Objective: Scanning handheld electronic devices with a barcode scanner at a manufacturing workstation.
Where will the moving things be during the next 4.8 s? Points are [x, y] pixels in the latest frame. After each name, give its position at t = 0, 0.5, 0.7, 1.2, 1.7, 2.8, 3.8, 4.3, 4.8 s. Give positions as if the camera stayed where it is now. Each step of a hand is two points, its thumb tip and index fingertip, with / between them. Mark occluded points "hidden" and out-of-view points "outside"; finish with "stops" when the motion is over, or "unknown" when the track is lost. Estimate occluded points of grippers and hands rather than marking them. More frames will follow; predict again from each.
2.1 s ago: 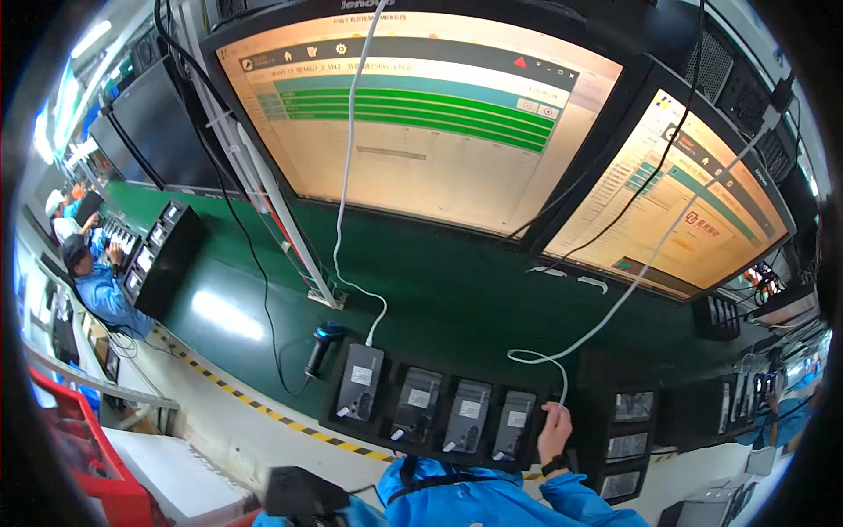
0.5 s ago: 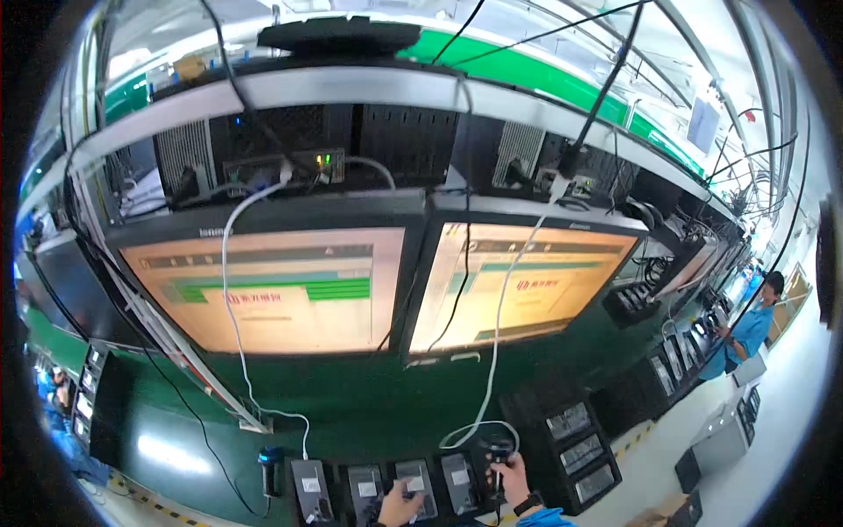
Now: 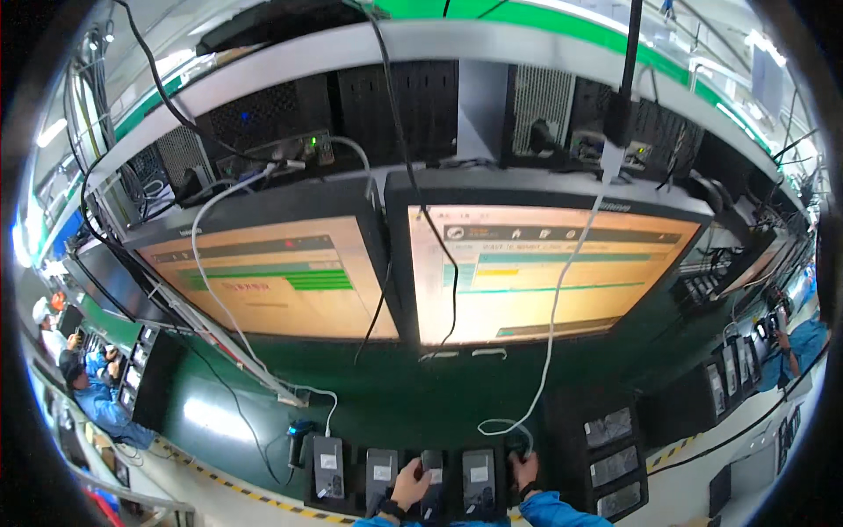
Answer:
dark smartphone with white label: [431, 474] [440, 493] [443, 498] [436, 481] [435, 467] stops
black and blue barcode scanner: [298, 440] [298, 440] [298, 440] [298, 440] [298, 440] [304, 438] [308, 468] [293, 441] [293, 441]
white USB cable: [237, 329] [237, 329] [237, 329] [237, 329] [237, 329] [342, 356] [272, 331] [356, 348] [338, 343]
white USB cable: [545, 369] [447, 388] [445, 416] [462, 405] [435, 387] stops
left hand: [429, 475]/[422, 461] [435, 489]/[433, 479] [439, 495]/[438, 485] [412, 470]/[405, 452] [353, 446]/[339, 430] [311, 447]/[296, 437] [320, 484]/[313, 482] [336, 456]/[329, 440] [386, 487]/[386, 476]
right hand: [514, 455]/[520, 455] [450, 473]/[446, 468] [451, 481]/[448, 477] [454, 454]/[451, 451] [386, 445]/[390, 435] [416, 468]/[413, 466] [386, 461]/[395, 465] [412, 460]/[410, 470] [395, 476]/[397, 472]

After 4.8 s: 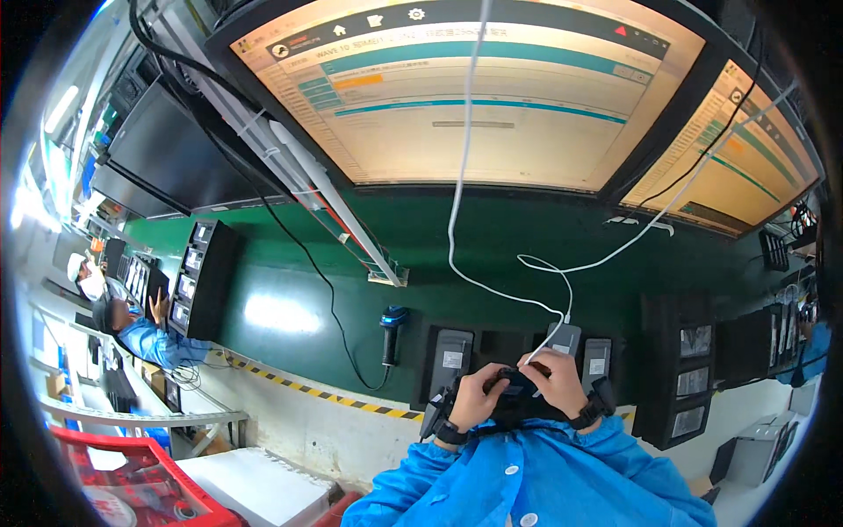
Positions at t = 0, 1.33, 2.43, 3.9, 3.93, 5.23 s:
dark smartphone with white label: [514, 385] [500, 358] stops
white USB cable: [456, 211] [369, 183] [369, 183] hidden hidden hidden
left hand: [505, 382]/[506, 369] [389, 419]/[390, 412] [490, 443]/[491, 438] [666, 417]/[659, 419] [666, 420]/[658, 421] [763, 296]/[756, 300]

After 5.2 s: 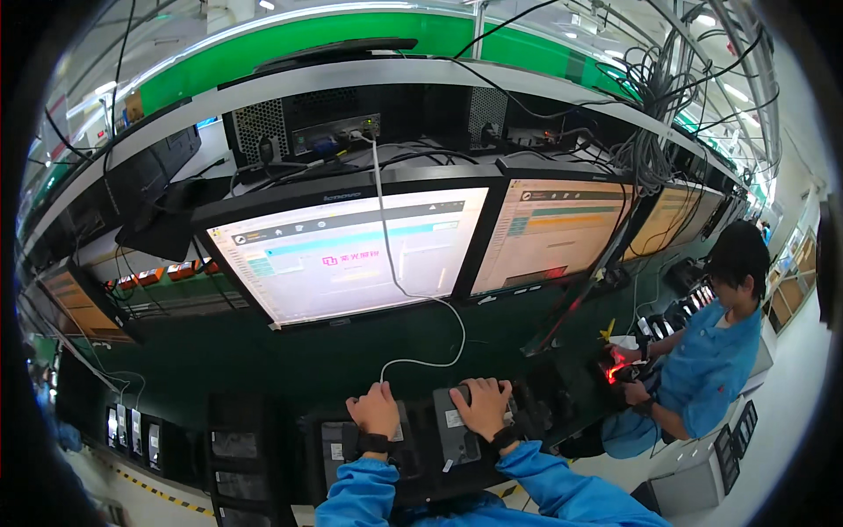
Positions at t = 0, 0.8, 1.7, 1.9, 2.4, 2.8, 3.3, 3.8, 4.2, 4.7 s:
white USB cable: [415, 295] [425, 287] [418, 289] [422, 288] [421, 291] [415, 294] [322, 325] [400, 295] [393, 304] [353, 297]
black foam tray of phones: [424, 432] [424, 432] [424, 432] [424, 432] [424, 432] [424, 432] [424, 450] [406, 360] [401, 347] [395, 329]
left hand: [386, 386]/[384, 392] [391, 428]/[393, 422] [393, 430]/[391, 416] [394, 429]/[391, 415] [396, 429]/[393, 417] [385, 429]/[390, 426] [328, 490]/[309, 489] [324, 388]/[315, 383] [303, 381]/[299, 384] [314, 448]/[331, 468]
right hand: [453, 394]/[466, 386] [452, 397]/[463, 391] [453, 397]/[464, 390] [453, 396]/[464, 390] [452, 397]/[463, 390] [442, 377]/[447, 386] [555, 415]/[552, 411] [497, 353]/[512, 349] [508, 369]/[512, 365] [545, 417]/[543, 411]

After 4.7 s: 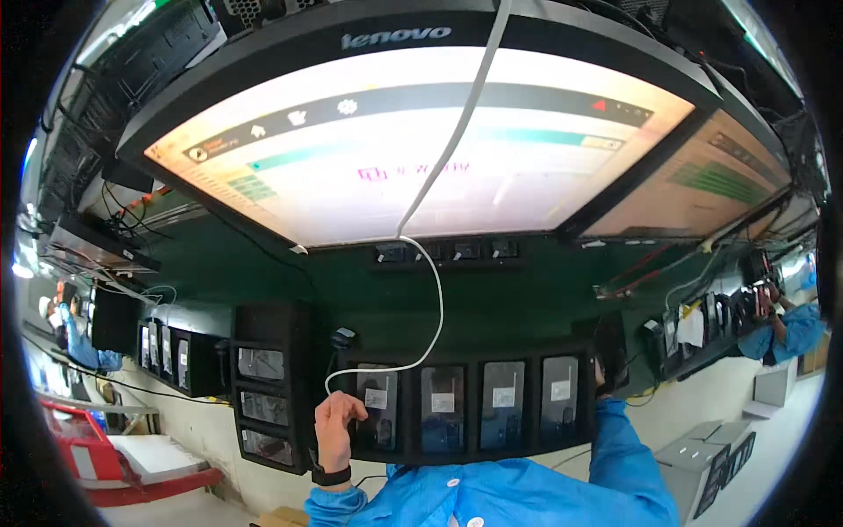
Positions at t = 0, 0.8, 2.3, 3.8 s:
white USB cable: [402, 237] [494, 251] [411, 238] [418, 238]
black barcode scanner: hidden [590, 414] [589, 413] [627, 361]
left hand: [343, 389]/[359, 411] [520, 416]/[519, 435] [500, 402]/[505, 418] [574, 390]/[556, 374]
right hand: [597, 369]/[597, 359] [608, 415]/[607, 406] [607, 408]/[602, 399] [618, 350]/[609, 355]

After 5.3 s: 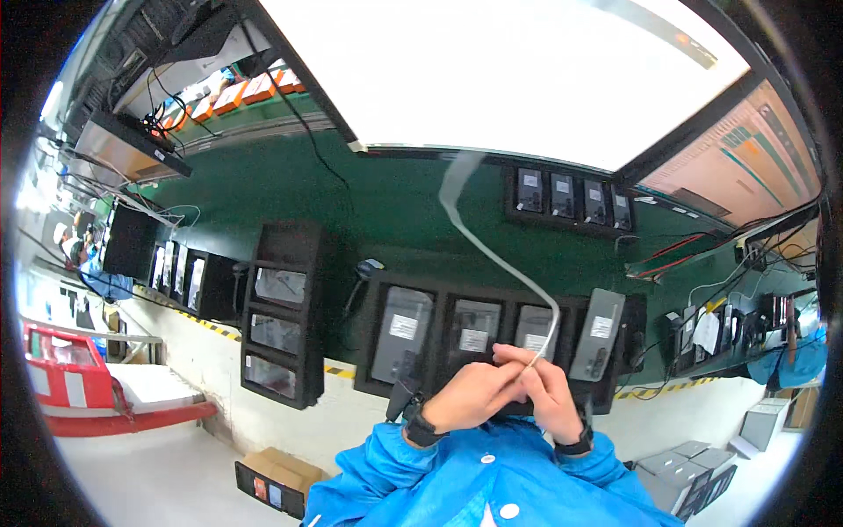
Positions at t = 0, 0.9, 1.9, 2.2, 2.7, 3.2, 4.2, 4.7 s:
white USB cable: [474, 237] [538, 193] [543, 171] [494, 175] [491, 178] [549, 226] hidden hidden
black barcode scanner with blue trim: [362, 281] [358, 344] [377, 294] [367, 297] [367, 297] [367, 297] hidden hidden
dark smartphone with white label: [402, 335] [402, 335] [400, 347] [390, 358] [386, 374] [415, 316] hidden hidden
left hand: [514, 383]/[519, 373] [352, 363]/[356, 350] [375, 296]/[371, 281] [401, 362]/[402, 346] [409, 375]/[407, 359] [347, 408]/[338, 398] [285, 456]/[289, 454] [243, 437]/[247, 439]
right hand: [531, 363]/[513, 352] [446, 326]/[440, 302] [432, 323]/[443, 331] [425, 338]/[416, 338] [411, 367]/[409, 357] [447, 276]/[451, 246] [236, 440]/[236, 432] [176, 329]/[180, 327]

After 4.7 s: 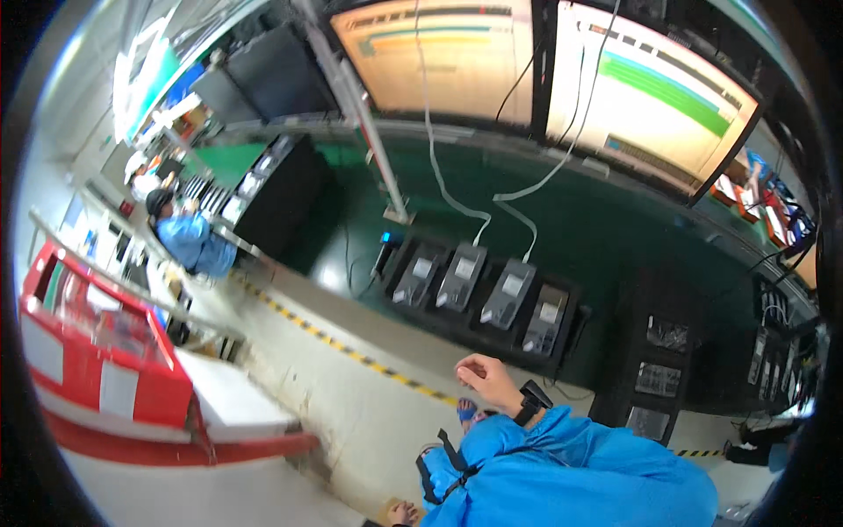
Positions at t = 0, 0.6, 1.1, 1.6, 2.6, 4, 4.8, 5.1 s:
black foam tray of phones: [483, 290] [483, 290] [483, 290] [483, 290] [488, 266] [530, 216] stops
dark smartphone with white label: [508, 294] [508, 294] [508, 294] [508, 294] [507, 252] [539, 195] hidden hidden
dark smartphone with white label: [461, 277] [461, 277] [461, 277] [461, 277] [466, 241] [509, 191] hidden hidden
black barcode scanner: [578, 325] [578, 325] hidden hidden hidden [561, 363] [595, 328] hidden
white USB cable: [432, 152] [432, 152] [432, 152] [436, 184] [317, 152] [441, 200] [393, 195] [393, 187]
white USB cable: [537, 186] [537, 186] [543, 177] [609, 206] [604, 205] stops
left hand: [405, 497]/[408, 497] [420, 274]/[423, 271] [450, 261]/[453, 255] [480, 261]/[473, 270] [403, 251]/[395, 246] [499, 319]/[500, 330] [539, 338]/[524, 327] [534, 327]/[526, 310]
right hand: [459, 376]/[458, 373] [531, 279]/[543, 279] [515, 277]/[518, 276] [576, 319]/[572, 319] [563, 302]/[571, 311] [565, 357]/[549, 371] [588, 327]/[599, 322] [571, 304]/[571, 308]

